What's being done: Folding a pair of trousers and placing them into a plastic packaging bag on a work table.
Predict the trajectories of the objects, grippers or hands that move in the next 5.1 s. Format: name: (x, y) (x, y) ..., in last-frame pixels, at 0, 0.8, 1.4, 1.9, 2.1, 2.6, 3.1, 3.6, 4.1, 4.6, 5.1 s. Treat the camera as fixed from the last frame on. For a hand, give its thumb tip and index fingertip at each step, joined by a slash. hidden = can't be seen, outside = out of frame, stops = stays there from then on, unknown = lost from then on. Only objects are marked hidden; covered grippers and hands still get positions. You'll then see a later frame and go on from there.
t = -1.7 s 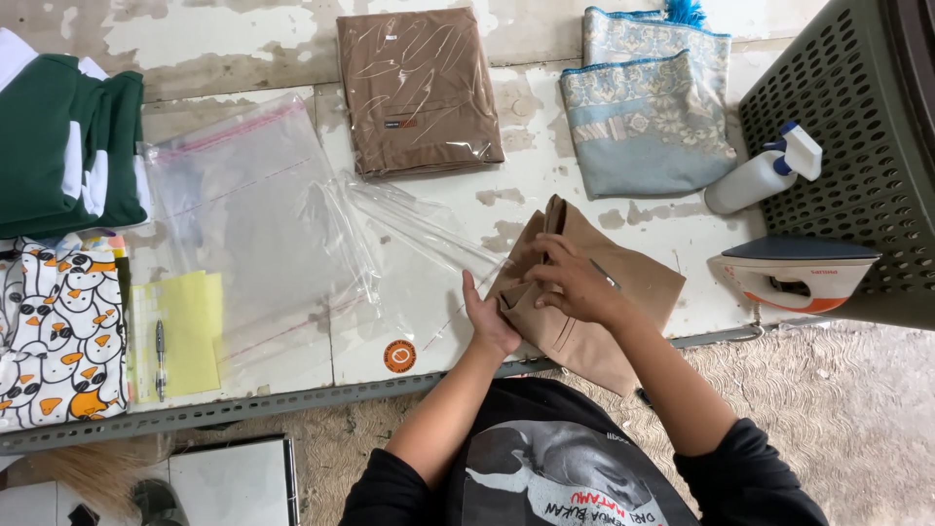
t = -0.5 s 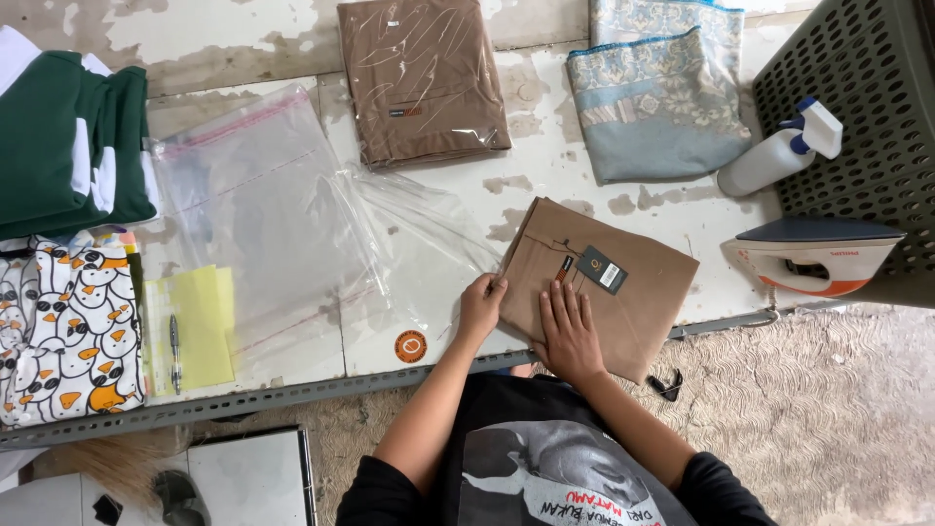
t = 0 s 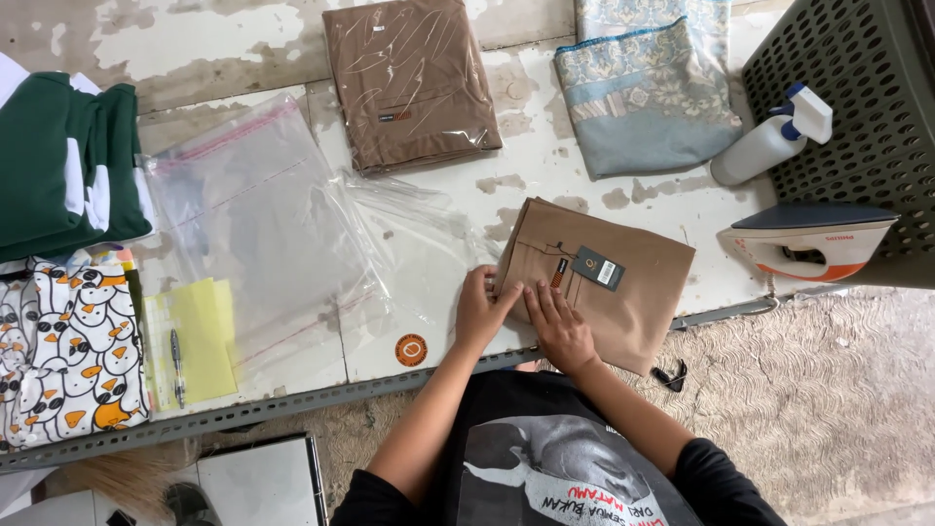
folded brown trousers with hang tag: (595, 283) (600, 281) (593, 275) (594, 274) (595, 274) (598, 271) (598, 271) (596, 270) (605, 292) (593, 328) (579, 343)
left hand: (518, 283)/(501, 277) (504, 276)/(481, 279) (498, 273)/(494, 264) (497, 275)/(496, 284) (491, 271)/(495, 278) (520, 269)/(505, 276) (517, 258)/(495, 269) (499, 261)/(491, 248) (543, 278)/(524, 279) (540, 329)/(546, 327) (500, 335)/(508, 340)
right hand: (542, 317)/(527, 289) (518, 296)/(521, 293) (560, 346)/(561, 299) (572, 352)/(564, 304) (568, 351)/(565, 303) (565, 347)/(566, 302) (585, 341)/(573, 304) (607, 333)/(629, 312) (643, 340)/(683, 331) (566, 284)/(574, 238) (535, 280)/(555, 275)

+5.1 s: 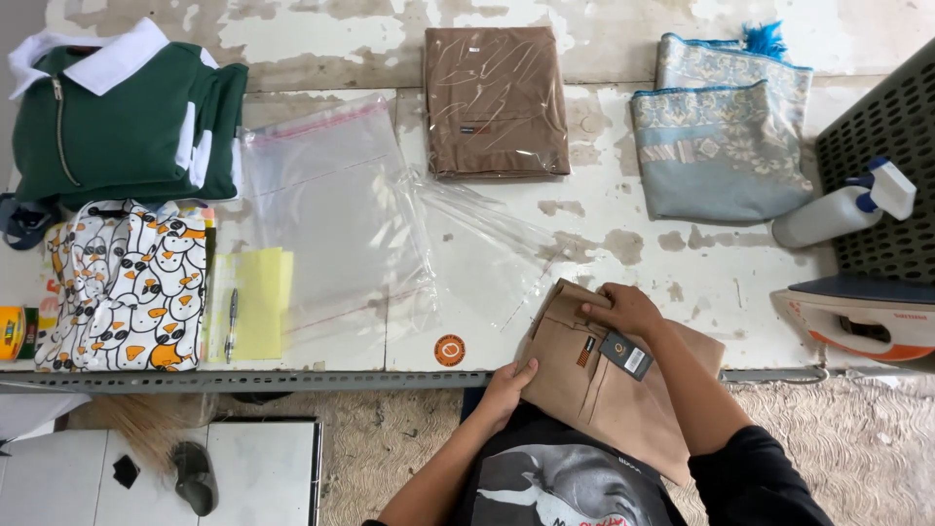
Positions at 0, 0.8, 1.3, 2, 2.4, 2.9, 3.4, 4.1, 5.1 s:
folded brown trousers with hang tag: (617, 376) (614, 370) (602, 366) (610, 375) (609, 371) (612, 367) (609, 373) (607, 370) (613, 342)
clear plastic packaging bag: (473, 256) (480, 258) (484, 259) (479, 264) (475, 266) (463, 260) (484, 256) (495, 263) (492, 269)
left hand: (540, 352)/(545, 359) (487, 295)/(489, 290) (490, 283)/(490, 280) (478, 312)/(482, 302) (436, 289)/(438, 282) (443, 291)/(436, 278) (485, 301)/(481, 288) (504, 324)/(512, 305) (494, 344)/(496, 322)
right hand: (582, 305)/(600, 305) (574, 301)/(580, 299) (551, 316)/(548, 304) (567, 316)/(567, 303) (559, 318)/(566, 273) (569, 308)/(580, 295) (574, 326)/(568, 320) (554, 309)/(544, 287) (601, 269)/(625, 267)

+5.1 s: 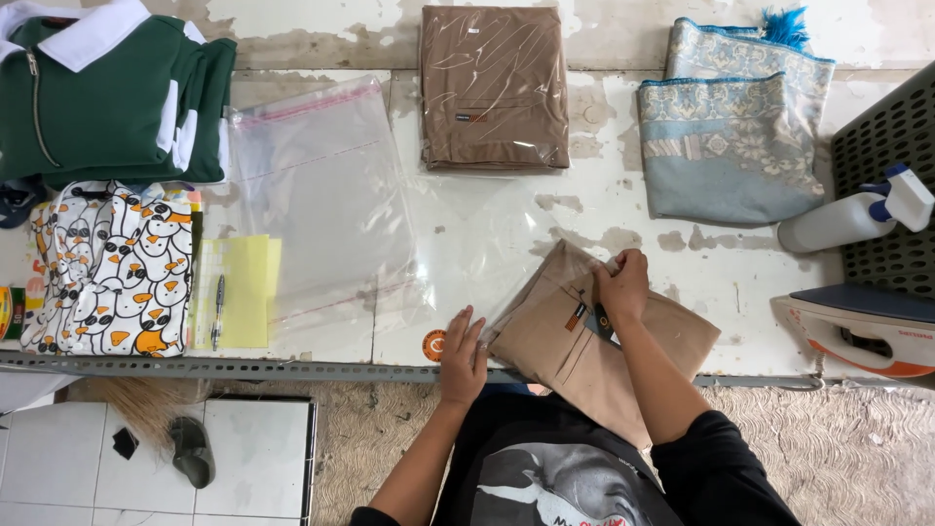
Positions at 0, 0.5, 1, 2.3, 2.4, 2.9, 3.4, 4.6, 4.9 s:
folded brown trousers with hang tag: (603, 339) (605, 332) (602, 328) (584, 323) (584, 326) (511, 315) (507, 337) stops
clear plastic packaging bag: (484, 260) (482, 259) (482, 260) (493, 260) (492, 261) (479, 233) (470, 238) stops
left hand: (481, 338)/(484, 316) (483, 335)/(463, 321) (487, 339)/(473, 322) (490, 324)/(470, 325) (499, 317)/(481, 315) (446, 265)/(446, 264) (431, 280)/(418, 278) (484, 304)/(455, 274) (518, 294)/(520, 251)
right hand: (595, 265)/(619, 263) (522, 360)/(541, 334) (525, 346)/(524, 335) (656, 353)/(695, 344) (651, 360)/(697, 352) (565, 404)/(583, 403) (544, 240)/(562, 228) (523, 311)/(529, 258) (534, 297)/(529, 270)

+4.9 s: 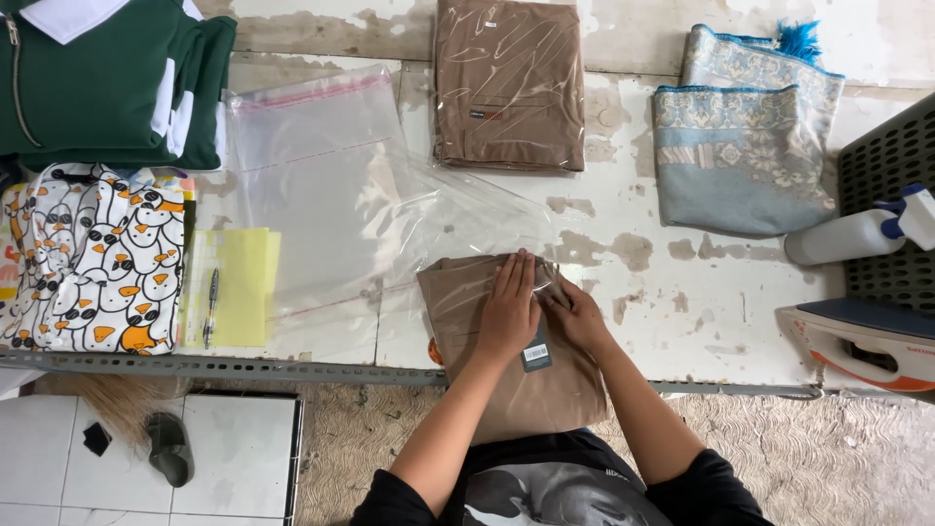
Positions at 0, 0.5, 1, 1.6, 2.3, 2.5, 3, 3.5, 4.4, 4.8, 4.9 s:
clear plastic packaging bag: (476, 243) (469, 245) (471, 241) (477, 243) (480, 251) (482, 244) (495, 238) (509, 236) (498, 220) (492, 221) (488, 224)
left hand: (531, 300)/(535, 257) (524, 283)/(519, 260) (517, 265)/(514, 253) (530, 306)/(539, 280) (434, 284)/(411, 284) (456, 278)/(436, 273) (474, 302)/(462, 277) (447, 293)/(468, 285) (456, 279)/(472, 276) (449, 295)/(455, 297) (456, 303)/(461, 301)
right hand: (545, 303)/(541, 275) (554, 305)/(535, 287) (553, 305)/(531, 296) (545, 292)/(563, 287) (549, 273)/(574, 241) (544, 255)/(545, 244) (570, 287)/(563, 279) (588, 274)/(580, 267) (573, 268)/(566, 268) (576, 275)/(567, 272) (576, 277)/(565, 274)

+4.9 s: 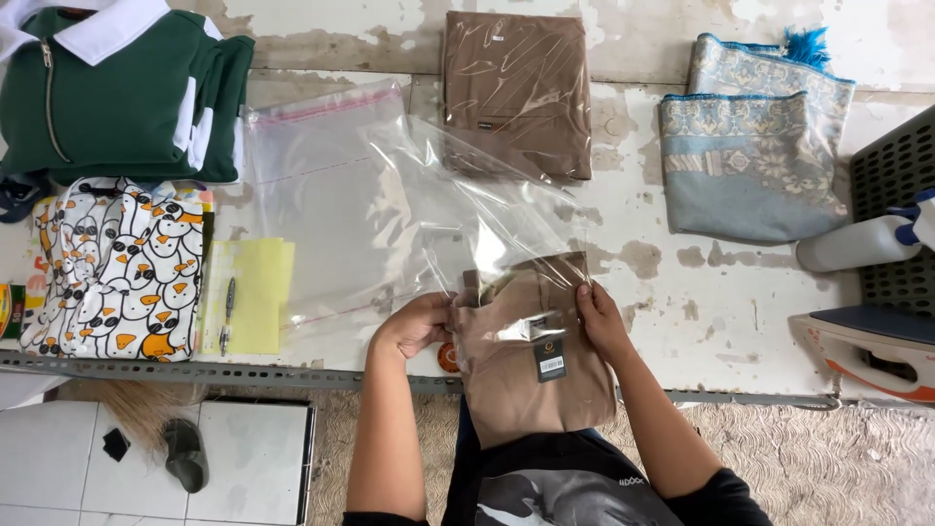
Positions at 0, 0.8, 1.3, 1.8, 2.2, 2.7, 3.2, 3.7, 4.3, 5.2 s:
folded brown trousers with hang tag: (533, 351) (529, 350) (529, 348) (569, 331) (581, 320) (587, 318) (599, 321) (615, 341) (587, 338) (597, 335)
clear plastic packaging bag: (497, 234) (502, 257) (507, 252) (503, 261) (498, 260) (496, 259) (480, 263) (494, 226) (440, 251) (448, 262)
left hand: (465, 313)/(469, 311) (455, 288)/(472, 286) (468, 286)/(487, 284) (495, 302)/(503, 296) (496, 297)/(489, 282) (499, 311)/(504, 301) (531, 320)/(512, 292) (572, 282)/(550, 289) (527, 302)/(518, 274) (546, 341)/(523, 309)
right hand: (584, 287)/(574, 284) (582, 281)/(569, 273) (583, 275)/(580, 270) (583, 246)/(613, 219) (521, 387)/(524, 331) (574, 363)/(545, 320) (618, 366)/(574, 310) (640, 350)/(603, 292) (553, 288)/(561, 274) (562, 269)/(575, 240)

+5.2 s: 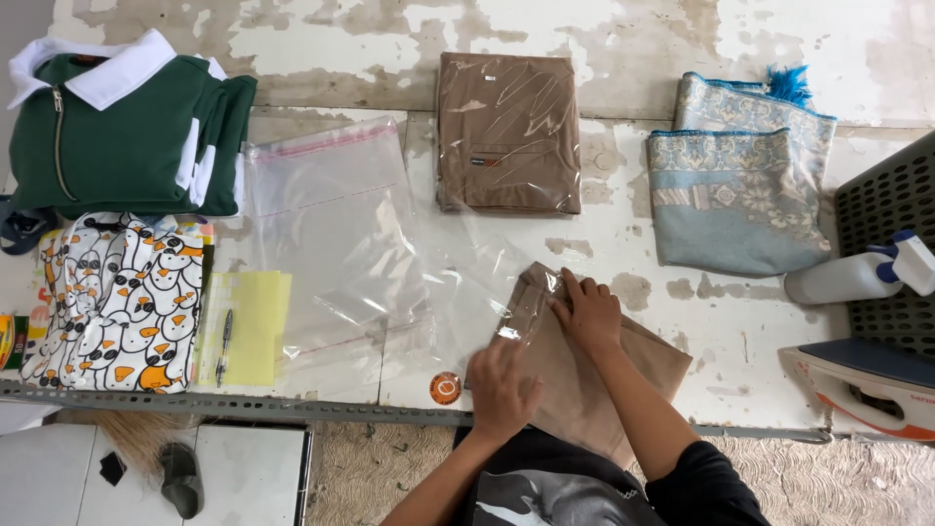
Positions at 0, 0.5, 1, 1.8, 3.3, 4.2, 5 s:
folded brown trousers with hang tag: (587, 365) (557, 354) (509, 391) (502, 369) (511, 360) (510, 331) (521, 342)
clear plastic packaging bag: (441, 292) (477, 274) (492, 276) (490, 297) (504, 351) (507, 327) (518, 339)
left hand: (535, 374)/(512, 342) (469, 329)/(461, 330) (463, 332)/(452, 323) (454, 384)/(429, 364) (476, 453)/(453, 418) (473, 420)/(482, 421) (506, 432)/(511, 428)
right hand: (553, 300)/(565, 271) (569, 278)/(584, 265) (568, 336)/(573, 339) (562, 359)/(560, 349) (580, 432)/(590, 433) (565, 414)/(593, 369) (543, 442)/(530, 413)

